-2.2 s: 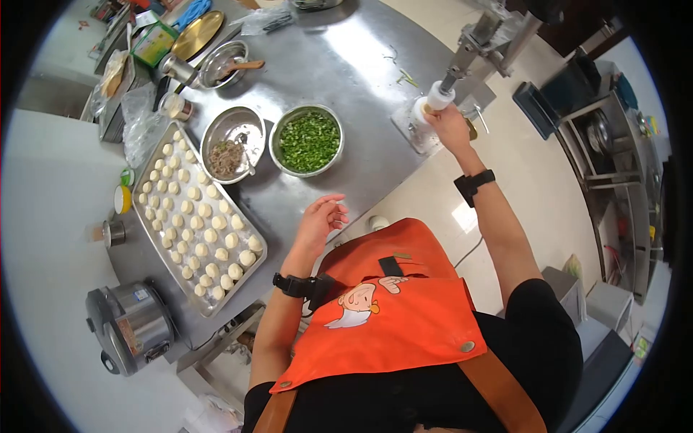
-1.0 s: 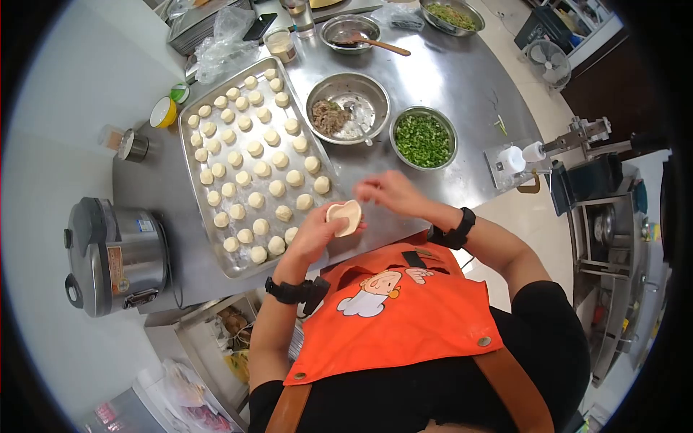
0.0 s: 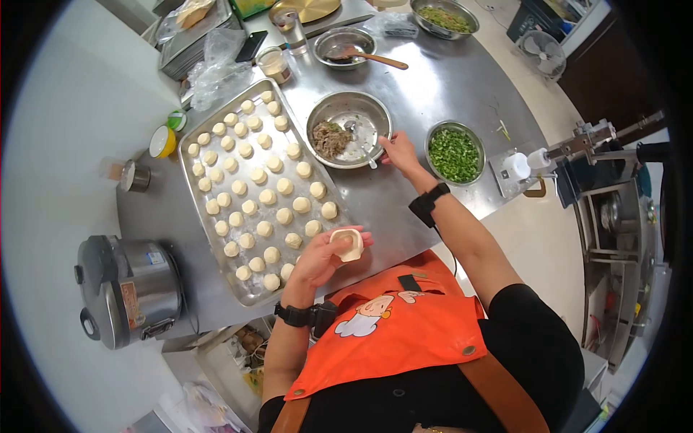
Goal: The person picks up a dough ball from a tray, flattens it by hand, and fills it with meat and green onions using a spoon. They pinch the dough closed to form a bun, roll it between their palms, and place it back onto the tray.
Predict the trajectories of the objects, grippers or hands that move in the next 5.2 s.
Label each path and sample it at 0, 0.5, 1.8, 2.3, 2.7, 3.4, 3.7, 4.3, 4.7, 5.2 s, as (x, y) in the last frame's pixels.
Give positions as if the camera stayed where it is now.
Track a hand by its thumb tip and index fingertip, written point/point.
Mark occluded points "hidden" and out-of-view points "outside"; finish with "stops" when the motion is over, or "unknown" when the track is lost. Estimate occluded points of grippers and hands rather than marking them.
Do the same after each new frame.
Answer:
dough wrapper / filled bun: (346, 245) (355, 227) (336, 193) (355, 212) (389, 201) (397, 172) (377, 163) (345, 162) (350, 173) (322, 197)
steel bowl of minced meat: (349, 130) (379, 156) (359, 147) stops
metal spoon: (361, 144) (361, 144) (361, 171) (382, 156) (477, 171) (453, 152) (397, 157) (382, 156) (375, 154) (356, 170)
left hand: (351, 238)/(362, 230) (358, 224)/(362, 215) (338, 191)/(338, 182) (346, 202)/(359, 194) (389, 193)/(395, 190) (393, 170)/(400, 159) (357, 147)/(377, 144) (340, 159)/(347, 153) (335, 161)/(353, 156) (316, 197)/(327, 184)
right hand: (383, 141)/(390, 141) (410, 174)/(421, 161) (365, 174)/(361, 182) (418, 167)/(402, 172) (498, 188)/(495, 182) (484, 169)/(473, 170) (433, 174)/(424, 166) (413, 175)/(406, 168) (405, 160)/(397, 166) (375, 177)/(374, 178)

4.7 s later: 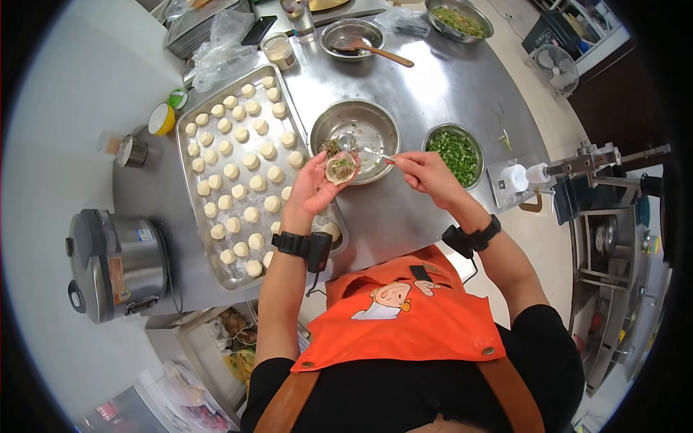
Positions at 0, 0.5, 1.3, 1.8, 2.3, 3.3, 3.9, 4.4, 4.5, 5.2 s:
dough wrapper / filled bun: (340, 168) (309, 189) (392, 199) (415, 211) (424, 225) (429, 211) (377, 216) (318, 211) (310, 200) (308, 180)
metal spoon: (368, 150) (348, 165) (354, 167) (354, 167) (354, 167) (354, 167) (354, 167) (354, 167) (348, 161) (360, 158)
left hand: (325, 154)/(345, 150) (303, 189)/(316, 177) (393, 202)/(399, 182) (419, 207)/(424, 187) (425, 223)/(430, 200) (435, 204)/(443, 184) (370, 209)/(382, 201) (313, 204)/(321, 193) (308, 195)/(309, 183) (307, 175)/(313, 169)
right hand: (397, 160)/(389, 165) (366, 174)/(365, 174) (407, 216)/(407, 206) (432, 218)/(434, 203) (439, 223)/(439, 212) (443, 209)/(445, 199) (391, 205)/(389, 200) (372, 179)/(370, 172) (373, 180)/(369, 173) (373, 163)/(361, 168)

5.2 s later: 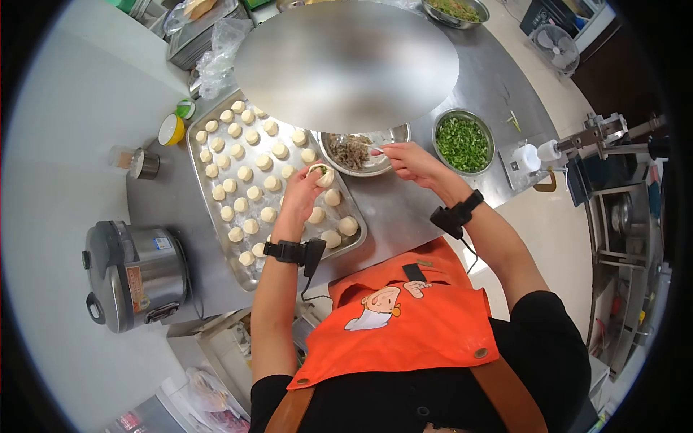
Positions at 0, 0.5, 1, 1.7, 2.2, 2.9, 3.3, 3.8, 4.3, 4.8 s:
dough wrapper / filled bun: (322, 174) (363, 150) (353, 152) (354, 180) (414, 214) (438, 197) (438, 200) (440, 203) (441, 202) (446, 205)
metal spoon: (371, 148) (387, 150) (391, 131) (362, 163) stops
left hand: (321, 169)/(326, 163) (348, 140)/(364, 139) (348, 153)/(353, 138) (354, 177)/(358, 158) (415, 206)/(429, 196) (434, 187)/(440, 169) (441, 193)/(448, 187) (438, 203)/(444, 188) (436, 201)/(442, 194) (444, 205)/(450, 188)
right hand: (385, 152)/(373, 158) (431, 178)/(420, 164) (426, 156)/(420, 145) (370, 183)/(370, 173) (426, 213)/(428, 203) (451, 201)/(453, 194) (452, 202)/(454, 193) (450, 210)/(452, 203) (455, 220)/(456, 207) (455, 221)/(456, 208)

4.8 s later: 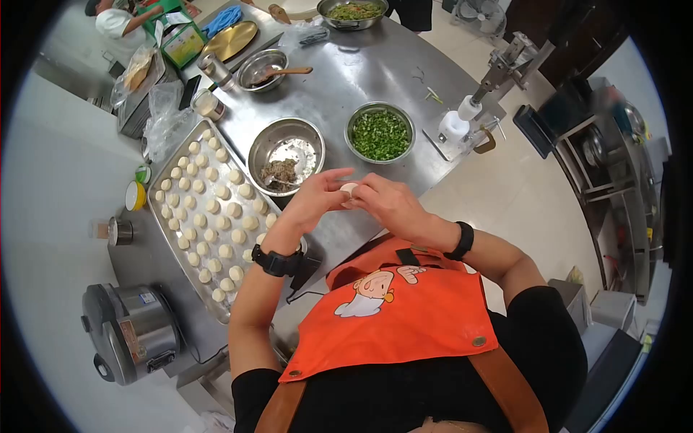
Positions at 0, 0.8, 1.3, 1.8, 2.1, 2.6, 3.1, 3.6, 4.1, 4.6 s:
dough wrapper / filled bun: (349, 195) (350, 204) (382, 215) (372, 199) (368, 190) (360, 219) (270, 284) (230, 310) (217, 304) (217, 304)
left hand: (348, 196)/(355, 178) (328, 180)/(354, 182) (377, 176)/(398, 193) (397, 167)/(376, 148) (341, 170)/(374, 172) (319, 216)/(350, 209) (247, 294)/(265, 279) (209, 340)/(211, 333) (187, 293)/(208, 303) (160, 331)/(174, 309)
right hand: (358, 207)/(353, 194) (356, 208)/(357, 197) (391, 213)/(386, 203) (393, 174)/(386, 172) (381, 176)/(376, 179) (361, 227)/(351, 211) (277, 289)/(261, 278) (237, 311)/(234, 307) (221, 244)/(231, 238) (174, 144)/(176, 135)

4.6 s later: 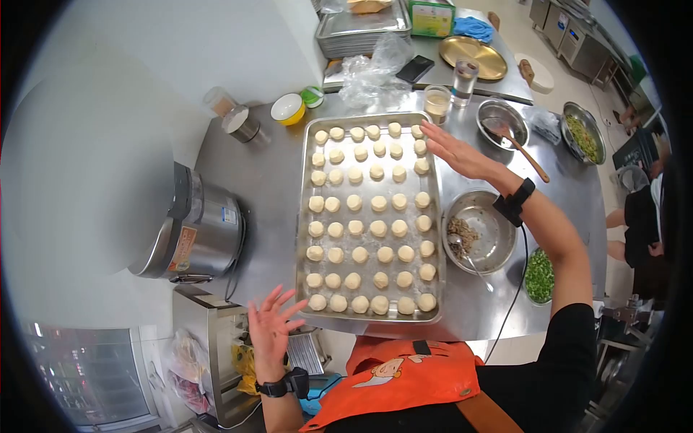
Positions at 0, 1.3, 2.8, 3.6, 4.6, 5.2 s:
steel cup of flour: (241, 124) (238, 128) (264, 200) stops
left hand: (249, 300)/(281, 286) (225, 327)/(235, 326) (218, 240)/(234, 225) (220, 250)/(244, 240) (218, 239)/(231, 220) (215, 264)/(229, 257)
right hand: (431, 145)/(425, 127) (242, 148)/(241, 139) (234, 274)/(229, 257) (247, 223)/(256, 216) (211, 260)/(216, 238) (272, 211)/(254, 199)

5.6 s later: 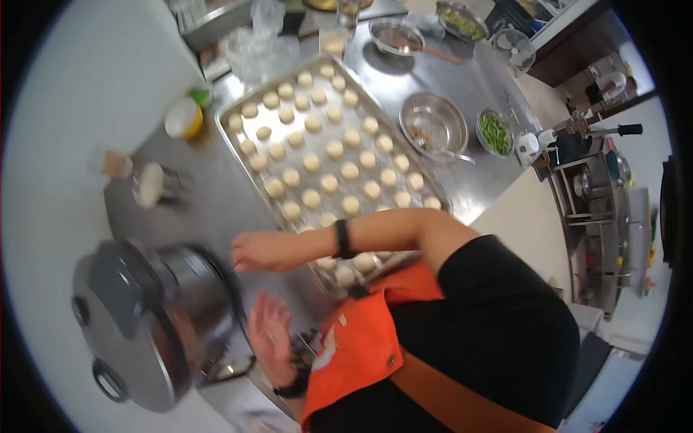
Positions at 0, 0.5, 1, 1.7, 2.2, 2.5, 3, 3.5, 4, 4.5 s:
small dough ball: (416, 181) (416, 181) (416, 181) (416, 181) (412, 182) (440, 182) (492, 184) hidden hidden hidden
dough press lever with black handle: (615, 130) (615, 130) (615, 130) (615, 130) (615, 130) (615, 130) (615, 130) (615, 130) (558, 155) (544, 156)
left hand: (252, 313)/(262, 294) (339, 299)/(340, 291) (378, 305)/(370, 298) (360, 279)/(353, 269) (412, 246)/(412, 232) (419, 235)/(413, 219) (463, 212)/(458, 199) (621, 162)/(623, 158) (552, 162)/(544, 155) (537, 164)/(531, 157)
right hand: (243, 272)/(239, 262) (440, 206)/(439, 209) (415, 224)/(409, 222) (439, 208)/(432, 206) (419, 189)/(417, 187) (417, 193)/(416, 191) (505, 172)/(495, 170) (546, 151)/(546, 149) (535, 179)/(531, 181) (531, 185)/(527, 189)

